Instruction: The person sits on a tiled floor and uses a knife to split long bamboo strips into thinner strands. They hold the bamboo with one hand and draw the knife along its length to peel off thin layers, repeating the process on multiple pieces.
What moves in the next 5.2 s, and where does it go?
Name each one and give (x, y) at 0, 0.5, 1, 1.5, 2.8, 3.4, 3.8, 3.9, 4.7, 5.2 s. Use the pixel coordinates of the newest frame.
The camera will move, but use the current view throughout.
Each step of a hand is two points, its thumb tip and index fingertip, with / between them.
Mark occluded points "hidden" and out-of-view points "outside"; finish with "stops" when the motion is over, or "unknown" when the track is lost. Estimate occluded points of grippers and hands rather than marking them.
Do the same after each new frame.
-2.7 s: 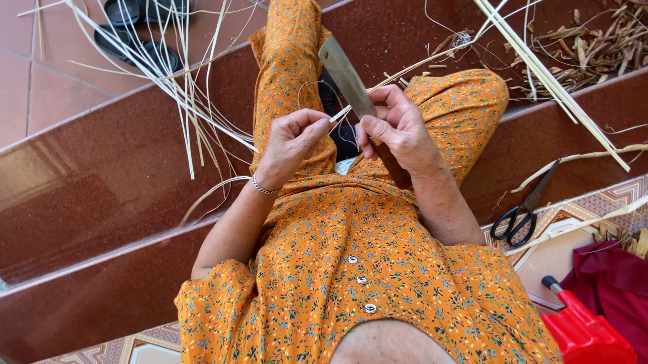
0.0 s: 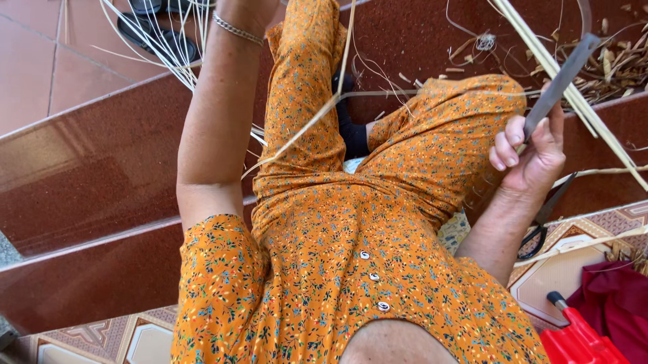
knife with wooden handle: (542, 109) (550, 106) (481, 122) (379, 128) (374, 103) (433, 91) (389, 89) (386, 88) (373, 104) (382, 99)
thin flexible bamboo strip: (334, 101) (377, 76) (356, 45) (371, 55) (381, 69) (376, 74) (359, 72) (355, 76) (361, 69) (342, 120)
left hand: outside/(335, 1) (346, 106)/(352, 110) (346, 83)/(347, 86) (357, 95)/(355, 99) (367, 102)/(365, 103) (349, 118)/(348, 119) (326, 115)/(321, 101) (342, 112)/(334, 103) (356, 103)/(351, 109) (307, 87)/(303, 96)
right hand: (549, 124)/(552, 99) (565, 107)/(572, 81) (489, 124)/(463, 93) (390, 118)/(367, 86) (373, 123)/(378, 93) (456, 74)/(408, 56) (404, 72)/(367, 53) (401, 73)/(365, 54) (374, 90)/(360, 71) (380, 85)/(367, 75)

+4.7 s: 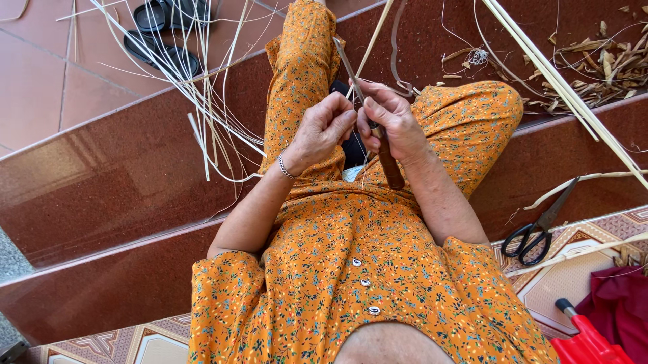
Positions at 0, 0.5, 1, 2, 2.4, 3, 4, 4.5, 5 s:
knife with wooden handle: (369, 113) (377, 109) (368, 165) (463, 28) (401, 71) (401, 95) outside hidden hidden
thin flexible bamboo strip: (356, 81) (339, 130) (345, 109) (321, 129) (312, 127) (380, 44) (481, 70) (352, 62) (259, 88)
left hand: (352, 113)/(348, 119) (303, 101)/(300, 109) (359, 16)/outside (175, 184)/(184, 175) (155, 199)/(152, 186) (372, 79)/(365, 53) (267, 71)/(270, 78) (160, 32)/(167, 42) (85, 23)/(98, 30)
right hand: (369, 100)/(355, 83) (375, 95)/(362, 86) (351, 137)/(337, 125) outside (413, 36)/(393, 50) (406, 70)/(380, 80) outside outside outside

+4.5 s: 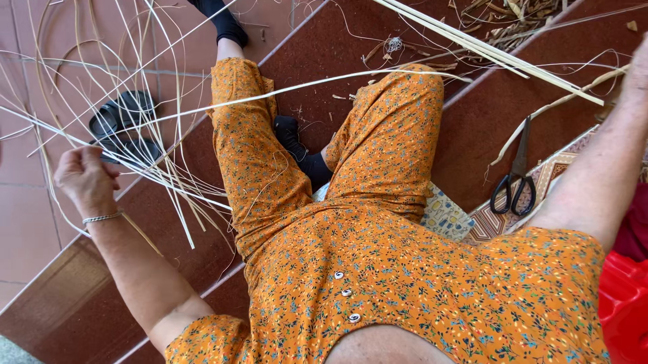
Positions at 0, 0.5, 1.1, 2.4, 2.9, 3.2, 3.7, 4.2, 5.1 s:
knife with wooden handle: hidden hidden (582, 124) (346, 149) (331, 179) (330, 159) (306, 157) (226, 126) (324, 75)
thin flexible bamboo strip: (273, 93) (202, 151) outside (255, 172) (242, 238) (193, 264) (144, 231) (189, 104) (158, 144)
left hand: (89, 143)/(99, 149) (19, 165)/(33, 165) outside (95, 223)/(124, 177) (123, 209)/(140, 175) (77, 281)/(84, 265) (103, 167)/(105, 148) unknown
right hand: outside/(623, 21) (646, 34)/(632, 49) (542, 46)/(543, 40) (346, 169)/(332, 160) (332, 192)/(319, 184) (333, 171)/(319, 154) (305, 173)/(293, 163) (222, 152)/(206, 142) (305, 54)/(292, 66)

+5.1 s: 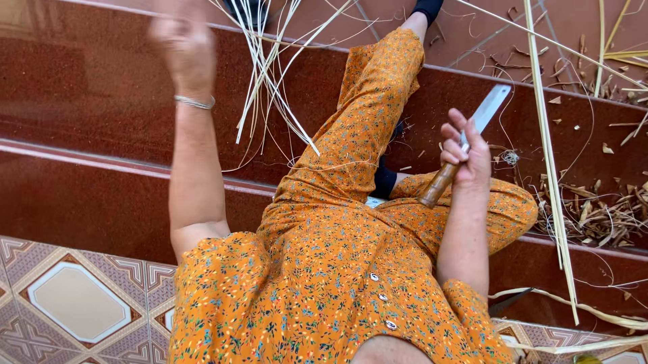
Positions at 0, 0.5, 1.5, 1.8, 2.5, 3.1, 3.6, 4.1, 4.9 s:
knife with wooden handle: (466, 142) (454, 148) (467, 145) (480, 143) (488, 141) (460, 173) (483, 188) (472, 261) (556, 332)
thin flexible bamboo strip: (314, 35) (276, 78) hidden hidden hidden hidden hidden hidden hidden
long straight bamboo strip: (552, 42) (552, 42) (552, 42) (552, 42) (536, 8) (418, 61) (394, 130) (400, 161) (466, 253)
left hand: (204, 22)/(209, 35) (280, 93)/(270, 99) (340, 69)/(315, 70) (488, 18)/outside (471, 7)/(458, 17) (363, 16)/(350, 23) (336, 35)/(323, 45) (390, 60)/(367, 77) (457, 212)/(461, 199)
right hand: (475, 117)/(455, 111) (461, 124)/(446, 121) (499, 128)/(476, 120) (511, 130)/(498, 115) (520, 128)/(501, 109) (484, 170)/(483, 137) (504, 194)/(509, 153) (477, 273)/(495, 222) (539, 332)/(524, 310)

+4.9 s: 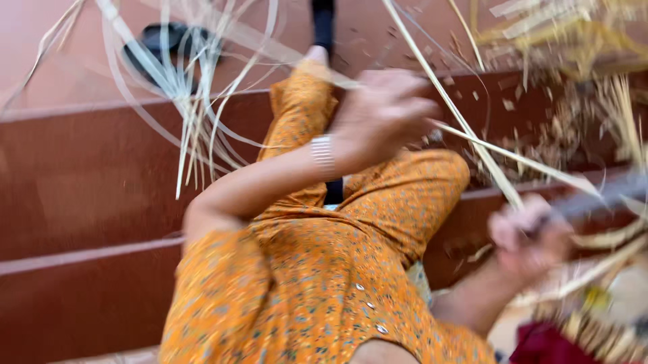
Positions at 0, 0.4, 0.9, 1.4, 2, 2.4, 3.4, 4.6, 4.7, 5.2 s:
knife with wooden handle: (567, 210) (416, 172) (439, 172) (450, 173) (418, 171) (440, 172) (494, 185) (482, 189) (485, 191) (529, 219)
long straight bamboo strip: (435, 123) (364, 141) (340, 138) (336, 134) (361, 150) (346, 150) (345, 134) (336, 143) (334, 142) (298, 123)
left hand: (428, 127)/(425, 112) (342, 139)/(338, 137) (263, 121)/(258, 127) (247, 105)/(244, 116) (343, 145)/(341, 145) (308, 141)/(305, 142) (229, 89)/(223, 96) (347, 147)/(345, 146) (342, 145)/(340, 144) (323, 130)/(321, 128)
right hand: (553, 218)/(531, 205) (422, 168)/(419, 141) (444, 168)/(447, 150) (454, 171)/(459, 155) (423, 169)/(419, 156) (449, 171)/(437, 167) (499, 182)/(492, 178) (489, 185)/(482, 179) (495, 188)/(488, 183) (549, 206)/(543, 197)

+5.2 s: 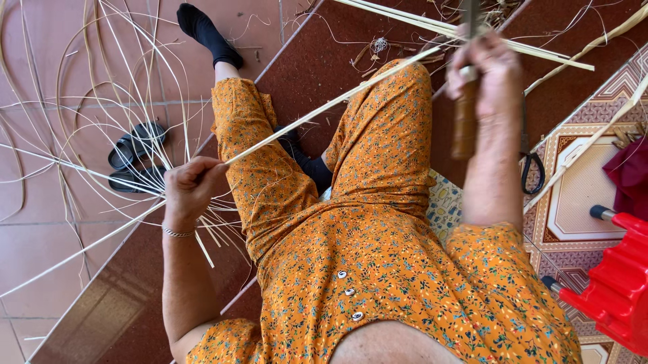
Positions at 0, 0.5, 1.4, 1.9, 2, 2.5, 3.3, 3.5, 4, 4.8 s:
knife with wooden handle: (469, 71) (412, 106) (347, 113) (347, 123) (347, 119) (353, 111) (315, 144) (311, 136) (359, 121) (343, 127)
long straight bamboo strip: (225, 164) (217, 159) (247, 155) (242, 161) (242, 160) (245, 158) (246, 160) (245, 164) (234, 171) (233, 181)
left hand: (228, 165)/(225, 164) (247, 136)/(244, 134) (264, 143)/(264, 144) (268, 140)/(265, 142) (270, 141)/(267, 142) (274, 139)/(271, 140) (282, 134)/(279, 128) (283, 135)/(279, 131) (273, 137)/(273, 136) (286, 145)/(284, 144)
right hand: (476, 40)/(464, 36) (418, 94)/(397, 69) (345, 110)/(335, 77) (350, 118)/(355, 76) (347, 117)/(355, 78) (354, 109)/(356, 79) (315, 149)/(305, 101) (319, 139)/(305, 109) (360, 111)/(360, 70) (342, 127)/(332, 107)

